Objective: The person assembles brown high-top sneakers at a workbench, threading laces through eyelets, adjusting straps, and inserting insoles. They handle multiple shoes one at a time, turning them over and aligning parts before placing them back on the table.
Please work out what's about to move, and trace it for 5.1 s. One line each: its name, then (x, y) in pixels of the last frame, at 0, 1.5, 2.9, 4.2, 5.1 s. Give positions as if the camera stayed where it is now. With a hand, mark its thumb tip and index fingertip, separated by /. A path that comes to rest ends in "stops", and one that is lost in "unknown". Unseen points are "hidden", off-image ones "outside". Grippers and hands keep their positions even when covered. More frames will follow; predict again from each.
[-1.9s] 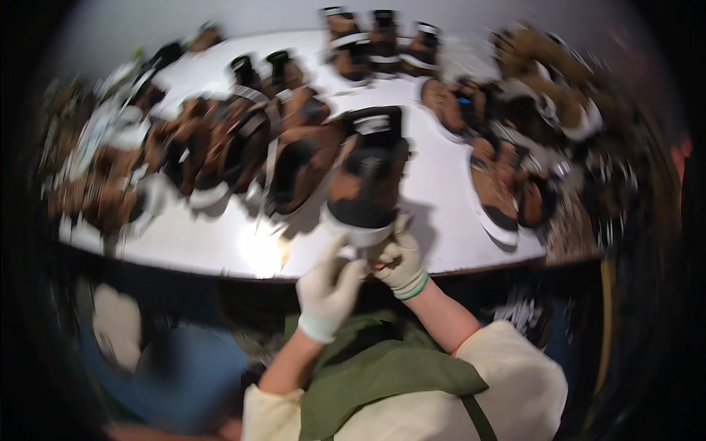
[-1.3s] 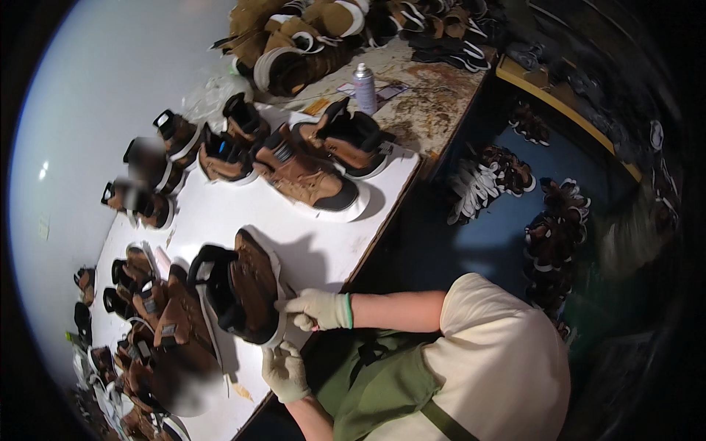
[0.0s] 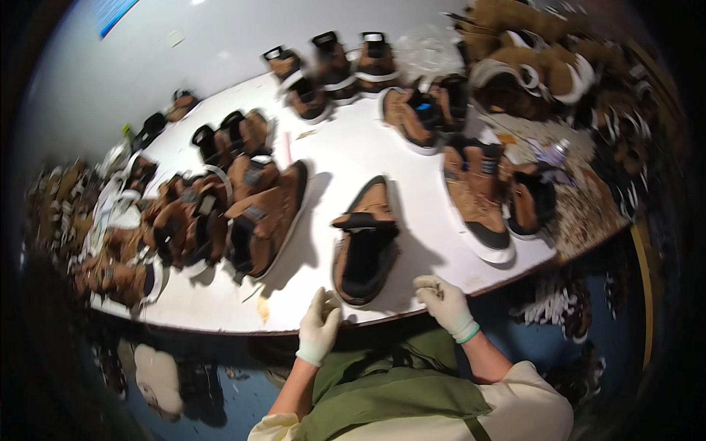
white sheet of red stickers: (287, 146) (275, 147) (336, 128) (438, 287) (450, 287)
small red-handled thread snips: (435, 290) hidden hidden (509, 246) (507, 263)
left hand: (334, 311)/(320, 289) (282, 142)/(271, 155) (326, 138)/(315, 121) (402, 317)/(402, 283) (435, 285)/(440, 269)
right hand: (418, 292)/(417, 284) (398, 271)/(401, 246) (396, 266)/(395, 243) (485, 238)/(493, 216) (467, 293)/(461, 286)

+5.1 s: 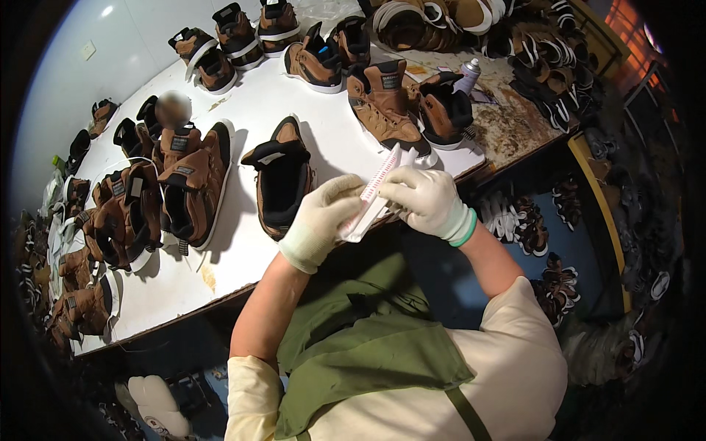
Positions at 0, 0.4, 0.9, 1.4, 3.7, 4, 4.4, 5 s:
white sheet of red stickers: (373, 193) (389, 182) (389, 177) (381, 171) (362, 159) (363, 152) (361, 160) (357, 173)
small red-handled thread snips: (426, 159) (428, 167) (430, 189) (411, 201) (391, 140) hidden hidden hidden
left hand: (357, 194)/(361, 182) (370, 199)/(348, 168) (359, 206)/(364, 181) (394, 188)/(392, 178) (237, 262)/(239, 260) (260, 264)/(261, 260) (261, 260)/(261, 256) (249, 264)/(250, 263)
right hand: (394, 198)/(384, 190) (405, 171)/(404, 179) (426, 159)/(424, 177) (417, 163)/(409, 177) (369, 120)/(371, 130) (350, 132)/(353, 111) (307, 214)/(297, 200) (279, 149)/(279, 147)

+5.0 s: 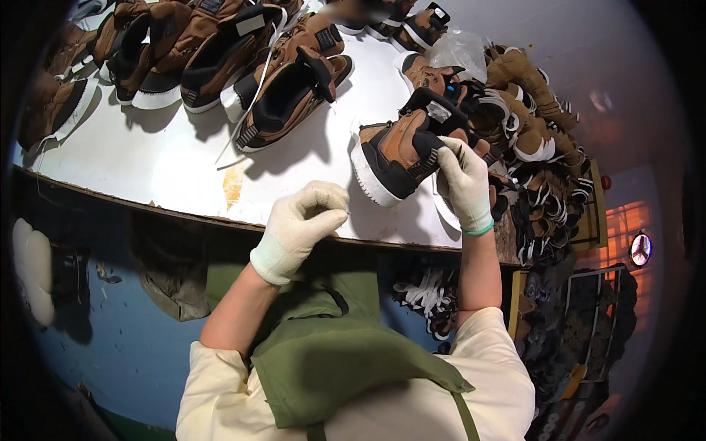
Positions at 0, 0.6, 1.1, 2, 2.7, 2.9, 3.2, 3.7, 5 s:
brown high-top sneaker: (400, 152) (410, 142) (410, 143) (410, 141) (409, 141) (410, 140) (413, 140) (411, 142) (429, 169)
left hand: (340, 218)/(339, 216) (380, 174)/(378, 174) (386, 175)/(381, 174) (385, 174)/(381, 171) (380, 169)/(365, 105) (385, 174)/(361, 123) (392, 179)/(373, 130) (405, 187)/(370, 125) (394, 174)/(382, 199)
right hand: (439, 150)/(429, 144) (447, 127)/(436, 125) (442, 129)/(433, 125) (439, 129)/(431, 125) (442, 130)/(433, 127) (445, 133)/(435, 130) (451, 133)/(440, 129) (462, 142)/(447, 138) (459, 226)/(458, 213)

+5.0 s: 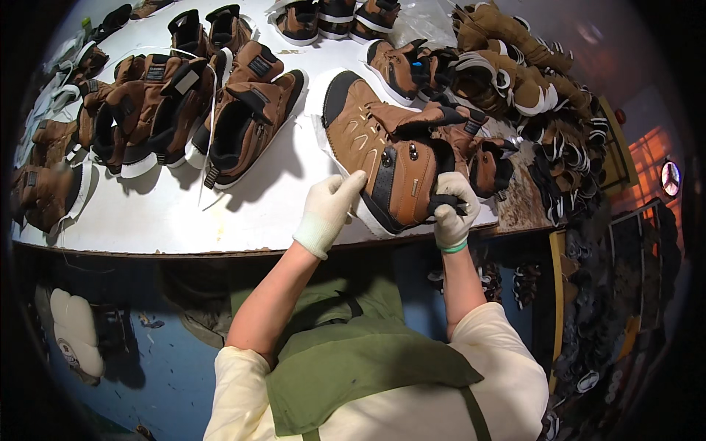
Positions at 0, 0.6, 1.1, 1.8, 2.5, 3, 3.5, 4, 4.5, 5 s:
brown high-top sneaker: (395, 157) (373, 151) (361, 149) (355, 130) (364, 120) (357, 120) (373, 118) (384, 99) (382, 87) (391, 74)
brown high-top sneaker: (254, 128) (254, 128) (254, 128) (254, 128) (254, 128) (254, 128) (261, 121) (278, 148) (271, 173) (281, 177)
brown high-top sneaker: (249, 71) (249, 71) (249, 71) (249, 71) (249, 71) (249, 71) (249, 71) (257, 99) (251, 118) (249, 128)
left hand: (358, 173)/(356, 200) (336, 179)/(345, 187) (323, 168)/(343, 165) (289, 188)/(293, 185) (294, 214)/(297, 206) (244, 176)/(216, 142) (246, 173)/(224, 154) (261, 210)/(248, 189) (259, 240)/(247, 221) (271, 243)/(246, 208)
right hand: (435, 210)/(439, 194) (397, 219)/(422, 188) (389, 194)/(406, 175) (342, 168)/(363, 152) (378, 150)/(394, 139) (378, 152)/(392, 138) (396, 151)/(410, 139) (401, 131)/(417, 121) (393, 121)/(408, 111) (406, 102)/(419, 92)

